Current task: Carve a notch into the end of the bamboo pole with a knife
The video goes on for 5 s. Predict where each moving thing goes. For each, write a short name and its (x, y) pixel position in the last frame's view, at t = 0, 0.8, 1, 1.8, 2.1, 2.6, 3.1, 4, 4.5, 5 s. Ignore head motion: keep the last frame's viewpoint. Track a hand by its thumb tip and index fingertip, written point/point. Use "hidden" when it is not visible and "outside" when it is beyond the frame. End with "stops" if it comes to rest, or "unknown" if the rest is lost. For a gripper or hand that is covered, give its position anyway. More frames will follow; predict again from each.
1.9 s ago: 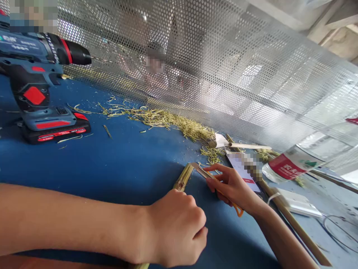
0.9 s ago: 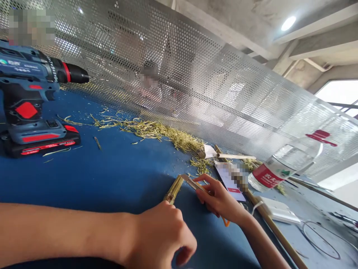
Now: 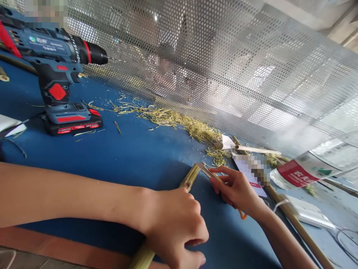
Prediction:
bamboo pole with whittled end: (186, 185) (188, 184) (187, 184) (187, 185) (181, 193) (181, 193) (181, 193) (175, 172) (176, 177) (176, 180)
orange utility knife: (222, 188) (224, 188) (225, 189) (226, 193) (225, 192) (223, 193) (217, 198) (223, 175) (234, 169) (231, 166)
left hand: (195, 261)/(183, 244) (196, 250)/(180, 243) (196, 249)/(180, 242) (197, 247)/(179, 242) outside outside (174, 266)/(164, 265) (184, 236)/(163, 227) unknown
right hand: (207, 176)/(205, 172) (211, 177)/(206, 174) (211, 181)/(206, 177) (210, 183)/(206, 180) (210, 182)/(206, 179) (204, 182)/(203, 179) (200, 192)/(198, 188) (213, 168)/(212, 166) (225, 167)/(227, 163) (223, 167)/(226, 173)

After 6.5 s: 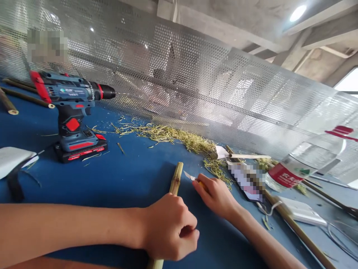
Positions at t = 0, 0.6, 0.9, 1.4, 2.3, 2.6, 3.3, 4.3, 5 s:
bamboo pole with whittled end: (174, 189) (174, 191) (175, 195) (177, 197) (177, 197) (177, 196) (178, 196) stops
orange utility knife: (200, 183) (200, 187) (198, 190) (200, 191) (202, 191) (202, 190) (202, 189) (202, 186) (203, 183)
left hand: (192, 239)/(178, 241) (195, 253)/(182, 250) outside/(182, 262) outside/(179, 266) outside/(177, 262) outside/(178, 261) outside/(178, 260) outside/(178, 263) outside/(180, 263)
right hand: (192, 182)/(201, 191) (192, 184)/(203, 195) (190, 189)/(203, 200) (192, 190)/(205, 203) (194, 192)/(209, 201) (193, 193)/(208, 202) (193, 189)/(209, 198) (192, 185)/(206, 197) (194, 180)/(205, 192)

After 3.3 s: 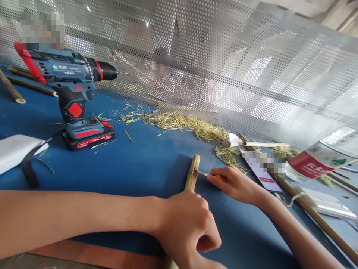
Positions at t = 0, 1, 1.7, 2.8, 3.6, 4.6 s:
orange utility knife: (215, 177) (214, 174) (215, 171) (213, 169) (216, 176) (216, 179)
right hand: (205, 177)/(223, 187) (204, 173)/(219, 185) (206, 168)/(218, 181) (205, 167)/(214, 180) (207, 175)/(220, 187) (207, 179)/(224, 191)

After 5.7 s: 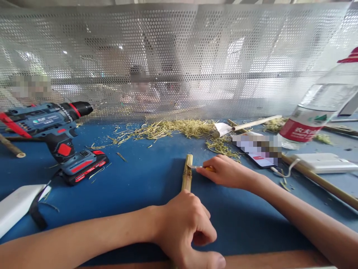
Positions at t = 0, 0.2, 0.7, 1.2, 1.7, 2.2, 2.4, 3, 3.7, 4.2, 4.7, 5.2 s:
orange utility knife: (205, 169) (208, 164) (206, 170) (203, 167) (203, 164) (205, 160) (207, 164) (207, 158) (207, 166) (207, 160) (209, 158) (210, 169)
left hand: outside/(191, 246) outside/(193, 248) outside/(196, 248) outside/(195, 249) outside/(196, 249) outside/(195, 248) outside/(201, 252) outside/(202, 259) (229, 261)/(205, 248) outside/(206, 252) (218, 260)/(205, 248) (221, 261)/(204, 248)
right hand: (196, 169)/(214, 177) (199, 165)/(213, 172) (198, 172)/(211, 179) (194, 167)/(207, 177) (194, 163)/(202, 172) (197, 160)/(208, 169) (198, 164)/(212, 171) (198, 156)/(206, 165) (199, 169)/(214, 175) (198, 159)/(208, 168) (199, 159)/(205, 164) (201, 174)/(216, 179)

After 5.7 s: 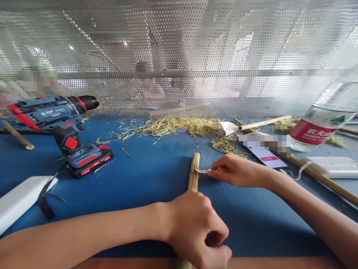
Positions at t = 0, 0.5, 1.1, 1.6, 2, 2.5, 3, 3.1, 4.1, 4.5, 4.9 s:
orange utility knife: (215, 171) (216, 162) (214, 170) (211, 173) (209, 174) (208, 173) (205, 174) (204, 172) (202, 161) (201, 156) (206, 151)
left hand: (228, 259)/(210, 249) (229, 265)/(211, 250) (226, 257)/(209, 246) (211, 251)/(207, 245) (206, 261)/(202, 247) (224, 236)/(211, 234) (228, 241)/(208, 239) (229, 242)/(208, 240) (230, 241)/(210, 240) (229, 239)/(210, 238) (223, 250)/(211, 240)
right hand: (205, 175)/(224, 181) (205, 163)/(221, 170) (205, 173)/(223, 179) (203, 174)/(220, 181) (200, 175)/(219, 181) (200, 175)/(218, 181) (195, 174)/(216, 180) (195, 173)/(215, 179) (194, 161)/(210, 169) (194, 155)/(207, 163) (200, 154)/(205, 155)

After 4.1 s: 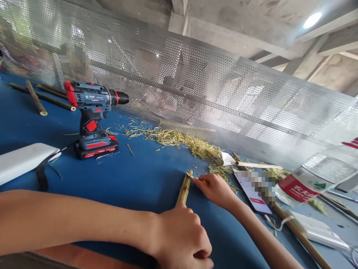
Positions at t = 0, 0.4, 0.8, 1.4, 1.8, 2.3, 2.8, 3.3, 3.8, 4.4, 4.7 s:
orange utility knife: (200, 181) (200, 176) (206, 173) (204, 192) (204, 193) (202, 189) (205, 179) (208, 190) (204, 194) (201, 193) (202, 186)
left hand: (211, 268)/(191, 262) (209, 267)/(191, 260) outside/(193, 261) outside outside/(192, 265) outside outside outside/(190, 265) outside/(191, 267) outside outside
right hand: (193, 178)/(205, 191) (194, 173)/(203, 184) (200, 174)/(203, 177) (196, 191)/(211, 202) (196, 193)/(211, 203) (194, 190)/(206, 200) (198, 178)/(206, 188) (198, 187)/(214, 198) (195, 192)/(212, 203) (193, 192)/(210, 204) (193, 185)/(208, 197)

